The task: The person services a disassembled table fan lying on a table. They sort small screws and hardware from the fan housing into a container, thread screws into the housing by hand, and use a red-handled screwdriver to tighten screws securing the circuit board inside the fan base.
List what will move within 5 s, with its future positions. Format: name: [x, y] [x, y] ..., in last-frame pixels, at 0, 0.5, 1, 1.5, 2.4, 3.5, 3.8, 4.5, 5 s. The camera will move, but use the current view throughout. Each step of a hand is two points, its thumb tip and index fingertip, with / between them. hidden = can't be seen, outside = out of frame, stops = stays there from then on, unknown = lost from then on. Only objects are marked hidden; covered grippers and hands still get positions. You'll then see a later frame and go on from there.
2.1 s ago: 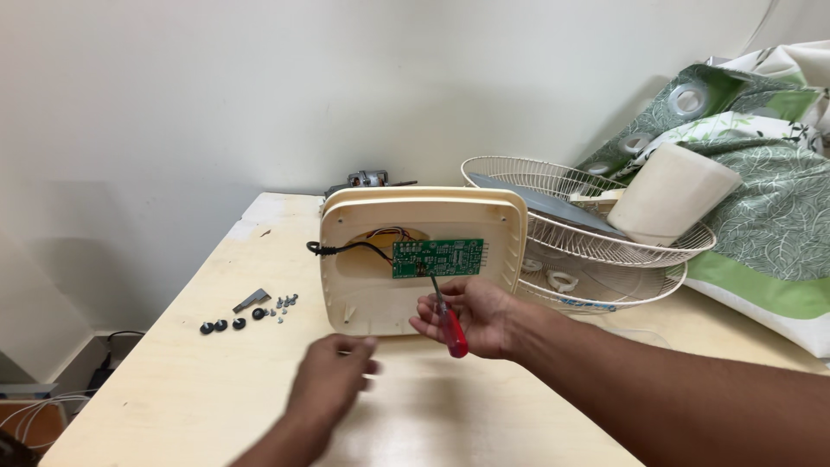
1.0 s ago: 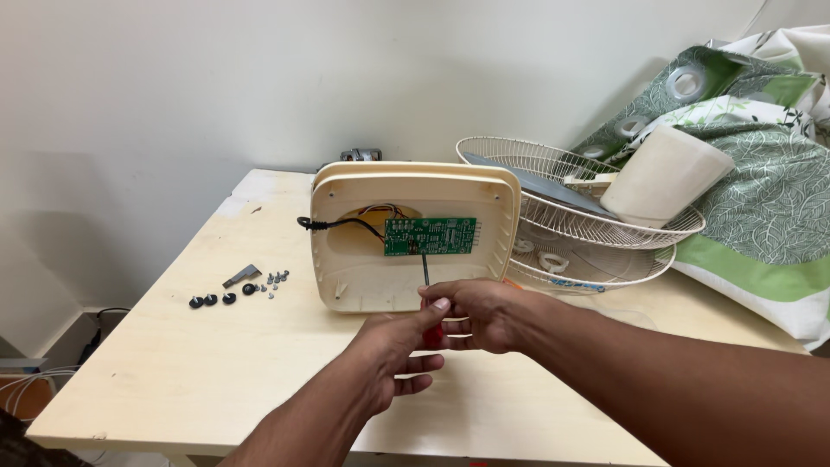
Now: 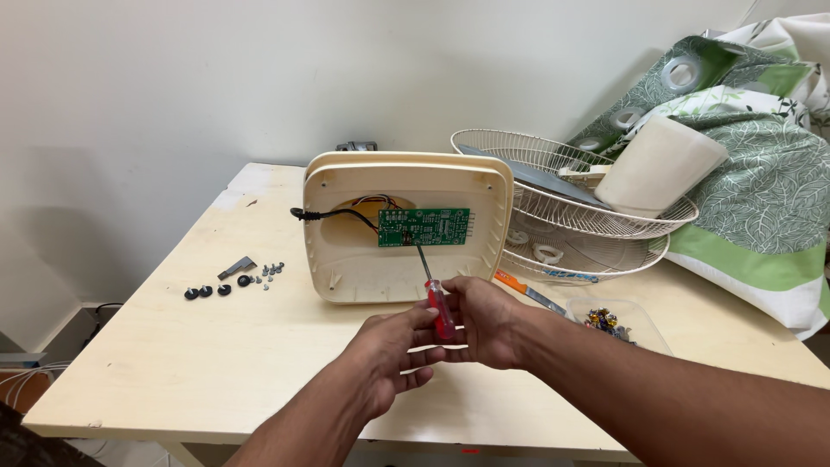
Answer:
red-handled screwdriver: [433, 294] [430, 289] [430, 289] [429, 287] [429, 292] [450, 289] [453, 292] [423, 312] [429, 329]
small metal screw: hidden hidden hidden hidden hidden hidden hidden [387, 244] [299, 274]
left hand: [433, 309]/[442, 323] [437, 303]/[440, 322] [445, 302]/[444, 329] [438, 294]/[446, 325] [445, 306]/[441, 337] [414, 240]/[418, 251] [419, 240]/[421, 249] [379, 239]/[387, 236] [279, 292]/[274, 290]
right hand: [440, 284]/[425, 307] [432, 274]/[432, 307] [423, 283]/[428, 303] [428, 286]/[428, 296] [419, 278]/[430, 310] [444, 289]/[450, 306] [447, 297]/[458, 310] [424, 338]/[424, 327] [451, 340]/[444, 333]

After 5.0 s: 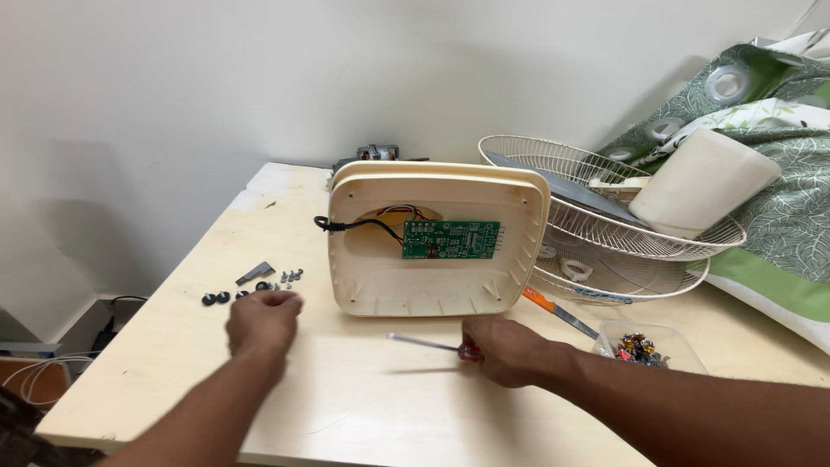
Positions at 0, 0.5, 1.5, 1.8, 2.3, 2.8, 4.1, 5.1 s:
red-handled screwdriver: [454, 349] [452, 354] [528, 338] [531, 321] [519, 312] [523, 286] [503, 305] [509, 313]
small metal screw: [321, 286] [253, 303] hidden hidden hidden hidden hidden hidden
left hand: [298, 303]/[293, 301] [266, 311]/[263, 305] [458, 225]/[464, 149] [452, 218]/[454, 171] [449, 227]/[454, 173] [447, 225]/[453, 173] [442, 220]/[453, 172] [441, 219]/[451, 171]
right hand: [478, 363]/[469, 354] [474, 368]/[473, 354] [531, 357]/[532, 354] [534, 329]/[528, 339] [518, 315]/[515, 329] [521, 274]/[521, 284] [512, 288]/[497, 306] [505, 297]/[500, 320]

